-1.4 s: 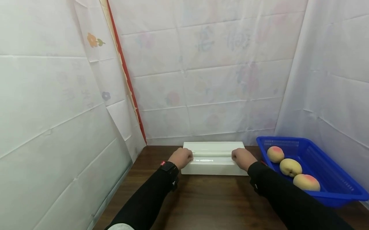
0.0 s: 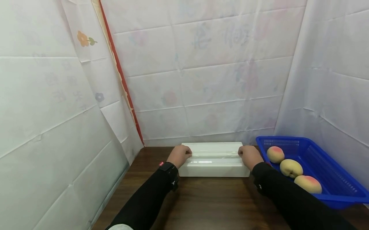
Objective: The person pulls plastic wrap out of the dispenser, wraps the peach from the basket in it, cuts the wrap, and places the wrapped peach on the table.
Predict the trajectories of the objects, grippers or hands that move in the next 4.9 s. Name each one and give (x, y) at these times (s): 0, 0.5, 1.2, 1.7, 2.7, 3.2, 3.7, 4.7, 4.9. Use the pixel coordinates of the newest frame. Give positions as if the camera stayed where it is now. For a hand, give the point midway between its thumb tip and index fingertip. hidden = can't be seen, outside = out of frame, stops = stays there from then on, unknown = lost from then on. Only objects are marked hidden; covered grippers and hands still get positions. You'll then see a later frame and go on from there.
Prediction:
clear plastic wrap: (214, 158) (215, 158) (215, 156) (215, 155) (216, 153) stops
left hand: (187, 156) (186, 154) (185, 151) (185, 149) (184, 144) (184, 142) stops
right hand: (235, 155) (236, 152) (238, 148) (238, 147) (242, 143) (245, 140) (245, 141) (248, 138) (249, 138)

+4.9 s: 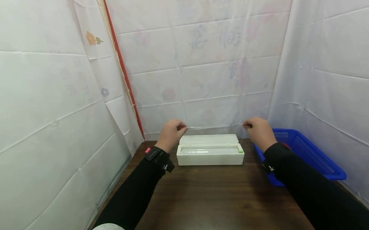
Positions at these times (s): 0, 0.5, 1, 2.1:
left hand: (182, 129) (182, 128) (181, 127) (177, 140)
right hand: (240, 126) (242, 127) (244, 125) (250, 134)

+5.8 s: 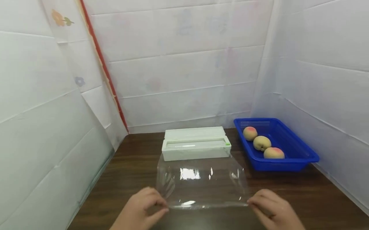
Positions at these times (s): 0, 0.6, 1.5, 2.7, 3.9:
clear plastic wrap: (202, 178) (202, 186) (202, 192) stops
left hand: (164, 210) outside outside (192, 176) (189, 177)
right hand: (246, 206) (242, 226) (243, 228) (219, 175) (241, 143)

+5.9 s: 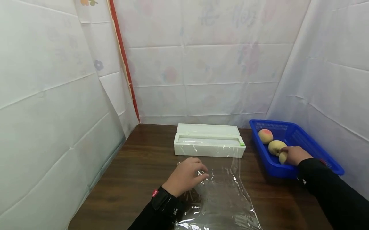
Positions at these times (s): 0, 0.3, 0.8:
yellow-pink peach: (287, 157) (284, 147) (270, 139)
right hand: (280, 157) (276, 145) (263, 139)

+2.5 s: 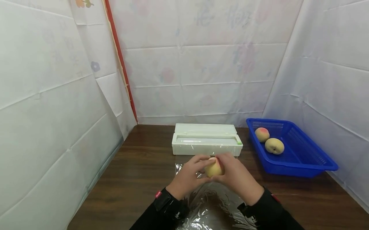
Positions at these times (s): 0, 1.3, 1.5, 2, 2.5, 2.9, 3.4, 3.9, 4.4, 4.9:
clear plastic wrap: (213, 190) (213, 190) (213, 190) (213, 190) (213, 190) (213, 190) (217, 189) (217, 189) (218, 185) (216, 180)
yellow-pink peach: (214, 168) (215, 190) stops
left hand: (209, 171) (208, 191) (208, 192) (207, 193) (194, 193) (177, 226) (176, 228) (173, 224) (172, 213) (173, 195)
right hand: (207, 171) (214, 188) (213, 188) (213, 190) (228, 194) (240, 226) outside (244, 225) (242, 215) (239, 198)

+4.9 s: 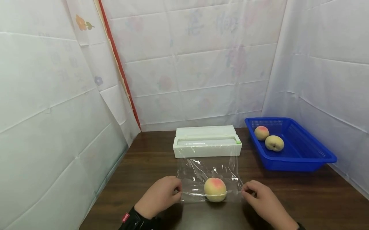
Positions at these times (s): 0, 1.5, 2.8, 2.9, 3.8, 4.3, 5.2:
clear plastic wrap: (210, 176) (208, 174) (208, 169) (208, 168) (207, 164) (207, 160) (213, 157)
yellow-pink peach: (215, 190) (215, 190) (214, 185) (214, 185) (213, 176) (213, 174) (210, 168)
left hand: (174, 195) (204, 201) (207, 194) (207, 193) (206, 184) (206, 176) (206, 166)
right hand: (238, 194) (214, 202) (214, 188) (215, 186) (208, 171) (207, 168) (209, 172)

